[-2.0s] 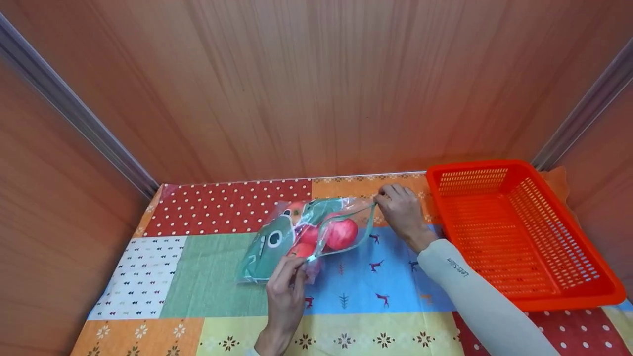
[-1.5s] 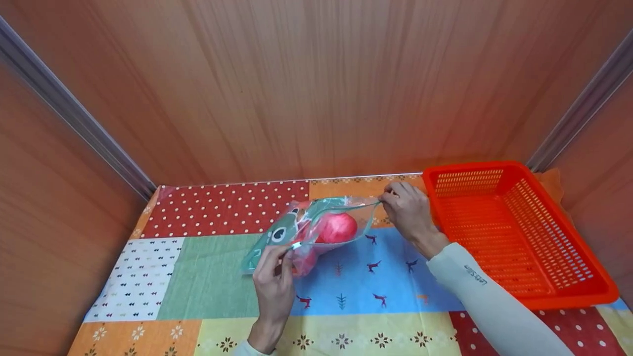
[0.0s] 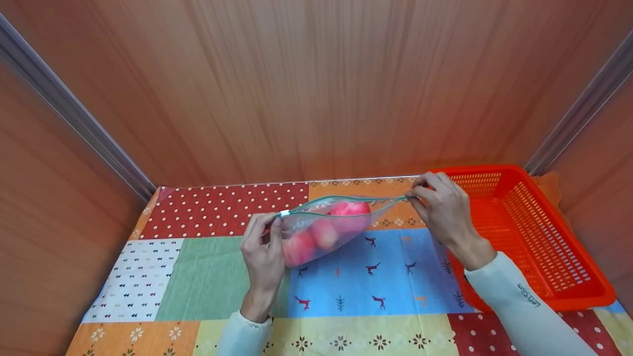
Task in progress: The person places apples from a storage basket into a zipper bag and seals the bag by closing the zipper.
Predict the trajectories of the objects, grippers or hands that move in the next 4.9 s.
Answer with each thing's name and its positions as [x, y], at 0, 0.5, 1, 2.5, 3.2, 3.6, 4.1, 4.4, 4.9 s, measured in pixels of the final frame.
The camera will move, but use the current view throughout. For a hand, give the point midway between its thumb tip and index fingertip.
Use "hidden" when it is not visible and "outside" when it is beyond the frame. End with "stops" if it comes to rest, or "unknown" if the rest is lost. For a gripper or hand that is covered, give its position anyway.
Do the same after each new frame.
clear zipper bag with green cartoon print, containing apples: [328, 228] [338, 227] [348, 225] [367, 222] [375, 222] [377, 222] [376, 224] [372, 227] [401, 229]
left hand: [279, 218] [282, 212] [288, 206] [301, 191] [309, 194] [310, 194] [308, 194] [309, 194] [314, 193]
right hand: [400, 196] [415, 195] [428, 190] [461, 176] [469, 174] [469, 174] [447, 181] [385, 202] [314, 197]

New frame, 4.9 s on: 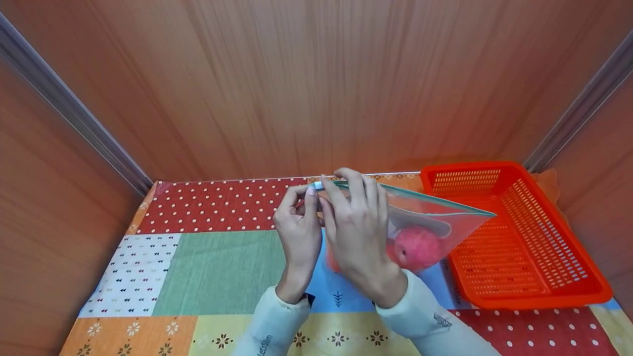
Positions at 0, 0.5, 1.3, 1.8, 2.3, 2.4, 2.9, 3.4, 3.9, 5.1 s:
clear zipper bag with green cartoon print, containing apples: [401, 225] [401, 225] [408, 223] [368, 223] [372, 220] [372, 220] [369, 219] [367, 219] [364, 217] [363, 223]
left hand: [313, 189] [316, 189] [313, 189] [310, 188] [306, 188] [306, 188] [299, 189] [296, 189] [293, 189] [285, 193]
right hand: [313, 193] [313, 185] [331, 177] [347, 173] [364, 174] [367, 173] [384, 170] [394, 168] [408, 163] [440, 171]

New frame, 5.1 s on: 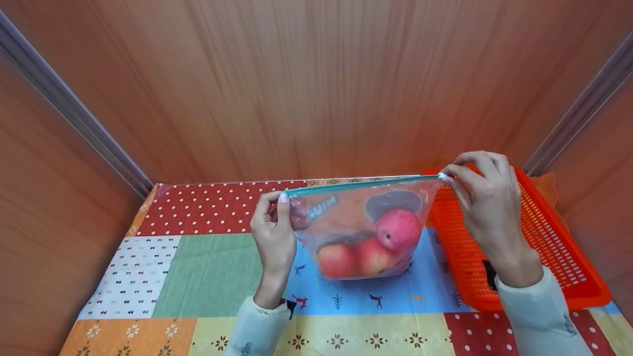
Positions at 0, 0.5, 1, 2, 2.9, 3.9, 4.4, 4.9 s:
clear zipper bag with green cartoon print, containing apples: [363, 226] [364, 248] [362, 266] [363, 291] [362, 296] [367, 296] [368, 297] [360, 281]
left hand: [285, 196] [288, 212] [288, 233] [305, 265] [307, 276] [320, 261] [318, 262] [310, 243]
right hand: [440, 175] [438, 202] [431, 227] [418, 277] [410, 302] [404, 270] [403, 273] [404, 247]

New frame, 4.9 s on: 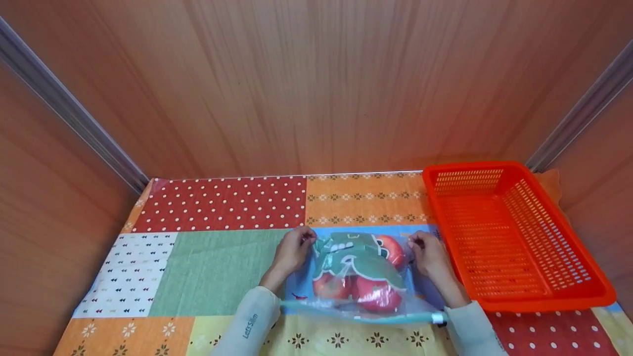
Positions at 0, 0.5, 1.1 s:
clear zipper bag with green cartoon print, containing apples: [361, 279] [357, 279] [357, 265]
left hand: [310, 239] [306, 222] [305, 204]
right hand: [407, 244] [402, 221] [396, 200]

